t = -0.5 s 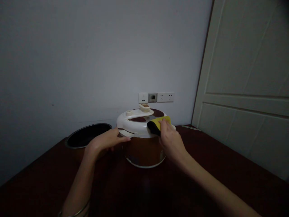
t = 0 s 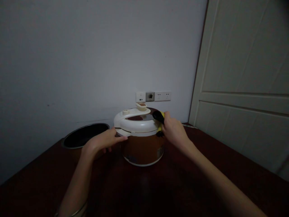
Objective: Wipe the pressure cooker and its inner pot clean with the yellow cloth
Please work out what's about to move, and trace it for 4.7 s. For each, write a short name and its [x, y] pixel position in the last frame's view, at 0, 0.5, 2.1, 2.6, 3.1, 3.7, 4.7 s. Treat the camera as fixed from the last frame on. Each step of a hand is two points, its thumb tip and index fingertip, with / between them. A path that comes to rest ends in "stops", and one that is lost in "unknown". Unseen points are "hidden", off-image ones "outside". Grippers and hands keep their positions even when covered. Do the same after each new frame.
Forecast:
yellow cloth: [159, 120] [148, 127] [157, 166] [168, 136] [158, 150] [133, 185] [143, 167]
right hand: [165, 123]/[163, 120] [158, 134]/[151, 123] [164, 175]/[153, 176] [168, 133]/[166, 130] unknown

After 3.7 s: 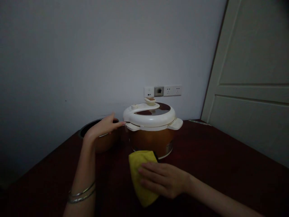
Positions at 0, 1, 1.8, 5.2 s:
yellow cloth: [142, 175] [152, 160] [204, 171] [199, 156]
left hand: [126, 123]/[122, 117] [128, 115]/[125, 114] [126, 90]/[128, 93] [125, 107]/[127, 111]
right hand: [154, 185]/[142, 179] [159, 173]/[150, 168] [209, 181]/[194, 165] [198, 159]/[193, 151]

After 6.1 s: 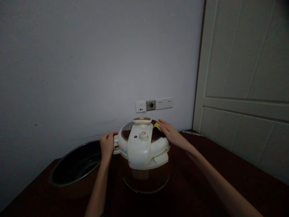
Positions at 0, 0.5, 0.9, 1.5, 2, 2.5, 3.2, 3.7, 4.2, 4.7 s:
yellow cloth: [158, 127] [159, 151] [157, 125] [155, 131] [168, 159] [167, 157] [166, 157] [181, 140] [170, 125] [173, 127]
right hand: [158, 124]/[154, 122] [157, 163]/[152, 147] [157, 125]/[153, 123] [154, 132]/[150, 128] [174, 165]/[166, 155] [168, 159]/[162, 156] [167, 159]/[165, 162] [181, 139]/[176, 137] [165, 124]/[163, 126] [171, 127]/[168, 122]

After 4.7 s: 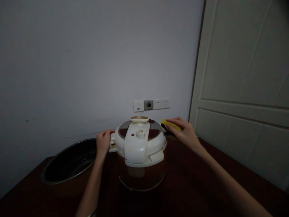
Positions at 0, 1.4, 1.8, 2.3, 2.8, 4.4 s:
yellow cloth: [170, 126] [144, 151] [124, 144] [148, 144] [143, 115] [140, 110]
left hand: [110, 131]/[115, 132] [112, 133]/[116, 135] [114, 145]/[116, 131] stops
right hand: [167, 126]/[164, 121] [146, 163]/[138, 158] [124, 156]/[121, 150] [151, 156]/[143, 151] [137, 116]/[138, 115] [134, 112]/[134, 111]

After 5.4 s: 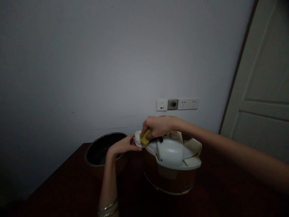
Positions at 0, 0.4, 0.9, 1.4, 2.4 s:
yellow cloth: [146, 137] [139, 130] [135, 129] [133, 135] [124, 120]
left hand: [142, 151]/[143, 140] [141, 150]/[143, 140] [141, 150]/[142, 140] [141, 150]/[143, 144] [126, 124]/[123, 116]
right hand: [148, 138]/[140, 137] [144, 132]/[141, 134] [137, 129]/[133, 129] [135, 135]/[131, 136] [125, 123]/[124, 116]

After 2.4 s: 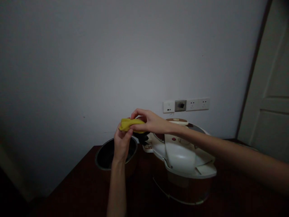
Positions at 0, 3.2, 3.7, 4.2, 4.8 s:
yellow cloth: [131, 125] [141, 131] [138, 137] [159, 138] [186, 184]
left hand: [133, 129]/[130, 121] [142, 132]/[142, 130] [138, 134]/[139, 136] [156, 143]/[162, 137] [178, 183]/[189, 179]
right hand: [132, 128]/[131, 121] [212, 150]/[202, 137] [213, 149]/[202, 138] [214, 150]/[203, 139] [227, 198]/[208, 151]

